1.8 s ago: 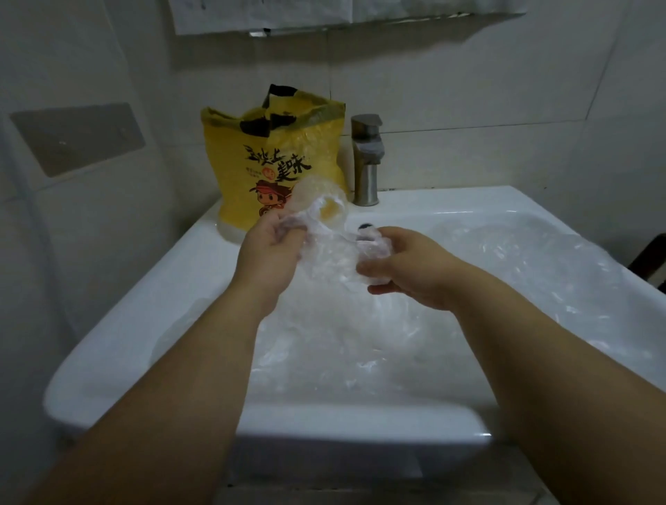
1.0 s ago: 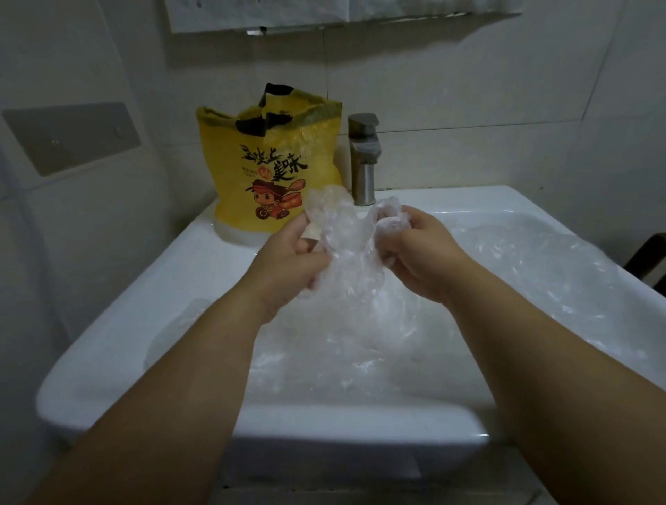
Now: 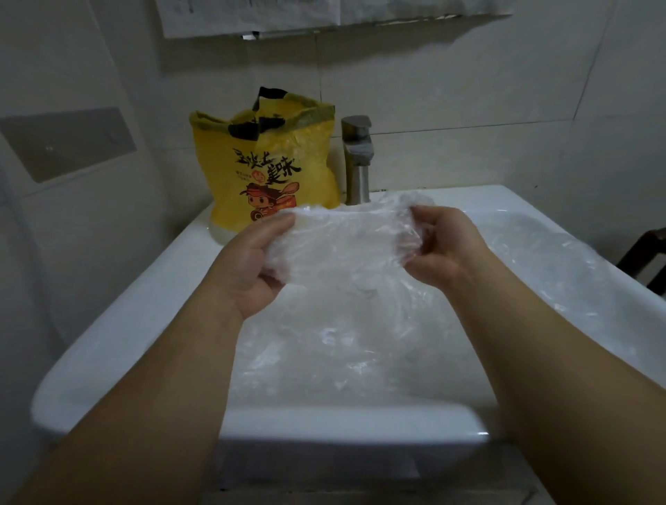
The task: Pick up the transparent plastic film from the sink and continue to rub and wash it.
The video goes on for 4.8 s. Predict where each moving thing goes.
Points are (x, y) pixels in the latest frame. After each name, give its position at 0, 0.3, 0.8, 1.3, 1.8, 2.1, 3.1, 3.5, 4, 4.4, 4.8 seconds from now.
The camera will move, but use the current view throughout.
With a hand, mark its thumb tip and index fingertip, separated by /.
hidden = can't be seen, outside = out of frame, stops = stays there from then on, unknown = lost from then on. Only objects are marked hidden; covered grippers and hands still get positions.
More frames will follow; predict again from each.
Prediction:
transparent plastic film: (346, 239) (336, 234) (358, 250) (356, 265) (321, 230) (333, 231) (333, 234) (340, 220) (310, 236) (301, 237) (294, 237)
left hand: (297, 218)/(305, 211) (273, 203)/(293, 199) (308, 260)/(302, 238) (339, 231)/(339, 252) (262, 197)/(276, 197) (261, 201)/(282, 205) (273, 217)/(275, 217) (293, 237)/(298, 229) (263, 208)/(270, 207) (258, 197)/(257, 202) (251, 182)/(261, 195)
right hand: (397, 212)/(383, 205) (394, 186)/(370, 192) (399, 173)/(365, 191) (368, 198)/(359, 216) (364, 209)/(360, 218) (395, 203)/(388, 209) (393, 208)/(385, 206) (404, 204)/(398, 200) (351, 253)/(351, 260) (353, 244)/(352, 259) (344, 267)/(344, 270)

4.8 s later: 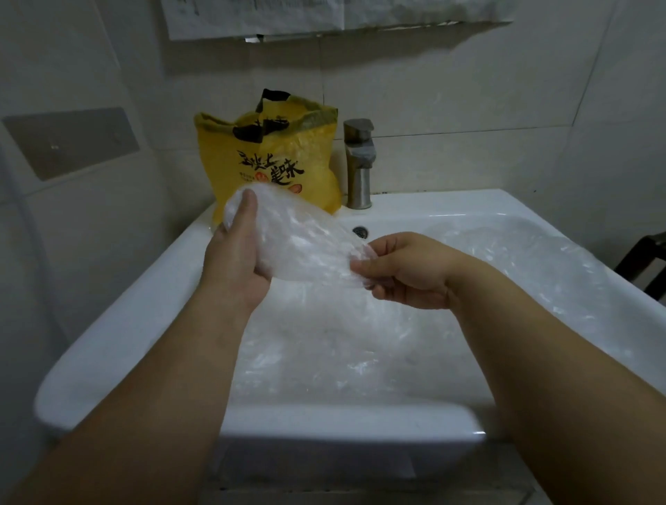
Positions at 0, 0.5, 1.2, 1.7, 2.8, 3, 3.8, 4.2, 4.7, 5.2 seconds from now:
transparent plastic film: (297, 237) (282, 220) (299, 243) (335, 251) (322, 244) (333, 231) (337, 240) (340, 260) (341, 255) (340, 248)
left hand: (255, 183)/(264, 196) (307, 206)/(319, 211) (291, 224)/(293, 224) (317, 279)/(342, 248) (310, 222)/(317, 215) (309, 225)/(318, 217) (306, 242)/(315, 234) (305, 254)/(325, 253) (332, 269)/(333, 245) (326, 247)/(327, 241)
right hand: (346, 268)/(346, 271) (329, 276)/(327, 281) (311, 279)/(296, 226) (321, 237)/(326, 248) (319, 258)/(321, 250) (347, 236)/(335, 231) (369, 228)/(359, 219) (350, 247)/(340, 245) (349, 270)/(342, 239) (355, 247)/(352, 236)

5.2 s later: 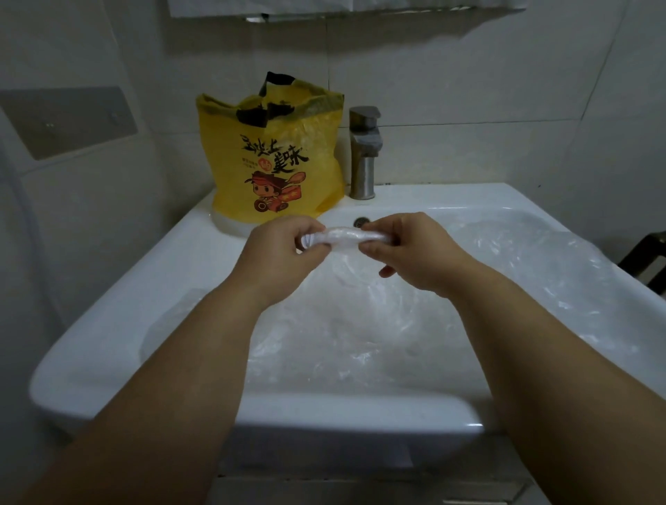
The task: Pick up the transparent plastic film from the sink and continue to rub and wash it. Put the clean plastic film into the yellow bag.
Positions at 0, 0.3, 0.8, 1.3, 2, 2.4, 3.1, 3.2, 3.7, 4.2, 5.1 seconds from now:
transparent plastic film: (344, 237) (341, 226) (302, 220) (329, 228) (351, 228) (351, 234) (301, 230) (297, 223) (335, 233) (312, 128) hidden
left hand: (330, 236)/(331, 230) (327, 226)/(328, 221) (360, 212)/(373, 255) (315, 204)/(316, 218) (322, 234)/(341, 226) (330, 226)/(334, 227) (366, 222)/(381, 236) (346, 212)/(371, 232) (319, 211)/(322, 225) (273, 112)/(272, 113) (301, 99)/(316, 99)
right hand: (360, 237)/(356, 226) (360, 225)/(361, 240) (327, 242)/(328, 265) (348, 233)/(343, 249) (381, 231)/(375, 224) (367, 234)/(359, 229) (333, 249)/(319, 251) (327, 246)/(319, 260) (360, 239)/(359, 245) (346, 126)/(338, 130) (334, 156)/(330, 162)

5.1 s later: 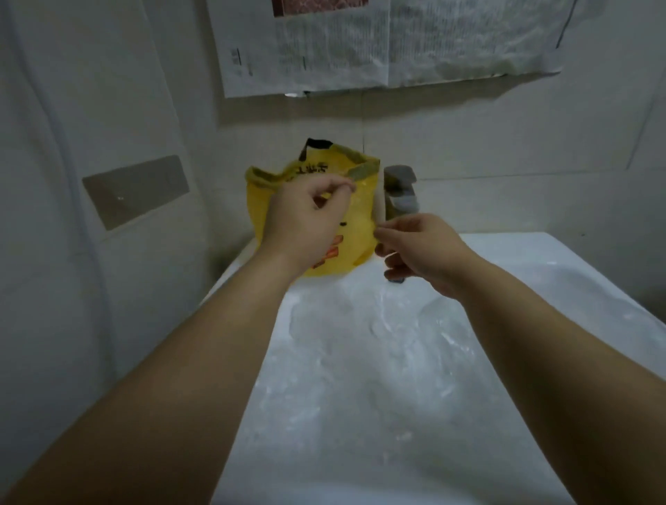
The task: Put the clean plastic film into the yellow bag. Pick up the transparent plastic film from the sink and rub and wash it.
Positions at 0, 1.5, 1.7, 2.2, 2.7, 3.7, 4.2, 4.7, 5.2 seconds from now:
transparent plastic film: hidden (372, 292) (376, 293) (399, 290) (399, 288) (367, 305) (369, 306) (364, 312) (384, 296)
left hand: (344, 181)/(358, 181) (348, 251)/(356, 242) (363, 261)/(369, 256) (374, 259)/(390, 266) (375, 268)/(376, 268) (349, 252)/(346, 244) (353, 258)/(353, 246) (349, 251)/(363, 245) (361, 264)/(362, 253)
right hand: (373, 226)/(368, 230) (393, 313)/(392, 296) (387, 281)/(385, 276) (438, 227)/(421, 253) (437, 224)/(416, 253) (394, 272)/(386, 271) (398, 282)/(397, 277) (383, 303)/(384, 282) (424, 283)/(414, 264)

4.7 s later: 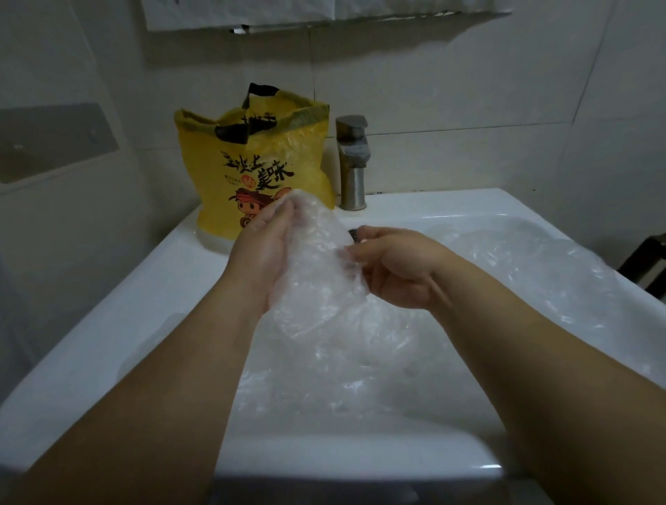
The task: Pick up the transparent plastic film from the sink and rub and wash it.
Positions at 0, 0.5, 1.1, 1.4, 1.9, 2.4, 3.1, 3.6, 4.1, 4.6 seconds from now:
transparent plastic film: (314, 264) (335, 247) (341, 244) (339, 241) (342, 233) (334, 239) (342, 221) (356, 228) (358, 189) (368, 223)
left hand: (294, 199)/(311, 193) (307, 211)/(311, 204) (297, 223)/(299, 206) (308, 250)/(297, 196) (300, 208)/(301, 209) (283, 221)/(281, 203) (270, 207)/(265, 209) (325, 257)/(316, 251) (350, 256)/(349, 249) (359, 292)/(358, 285)
right hand: (331, 252)/(336, 235) (376, 232)/(365, 211) (381, 236)/(370, 201) (371, 251)/(371, 213) (382, 237)/(387, 195) (379, 249)/(378, 217) (404, 188)/(394, 196) (389, 182)/(407, 176) (378, 168)/(361, 181) (380, 173)/(355, 182)

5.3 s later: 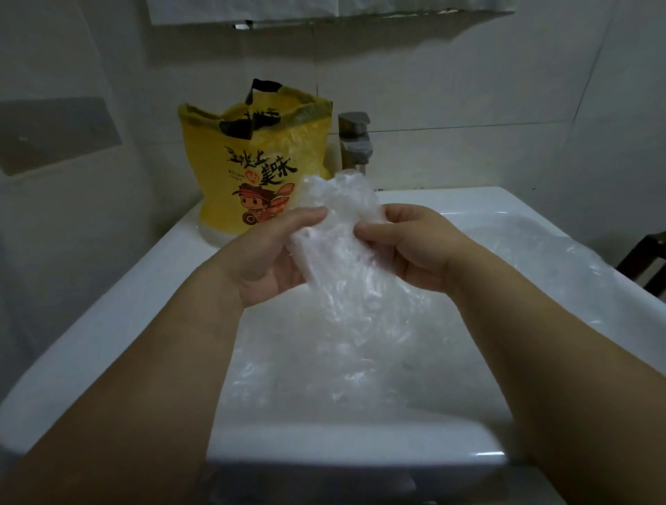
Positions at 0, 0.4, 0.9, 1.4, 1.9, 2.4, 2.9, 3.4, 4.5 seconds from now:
transparent plastic film: (341, 245) (314, 236) (343, 237) (348, 259) (335, 218) (338, 218) (346, 234) (339, 236) (341, 231)
left hand: (335, 221)/(340, 218) (306, 236)/(309, 235) (339, 255)/(351, 234) (350, 228)/(360, 238) (320, 224)/(322, 214) (322, 221)/(325, 198) (319, 241)/(333, 232) (302, 232)/(326, 233) (326, 226)/(331, 221)
right hand: (353, 227)/(347, 221) (322, 265)/(299, 212) (333, 218)/(361, 207) (329, 249)/(359, 202) (348, 224)/(340, 224) (361, 240)/(354, 218) (369, 242)/(352, 227) (369, 221)/(342, 221) (357, 227)/(351, 221)

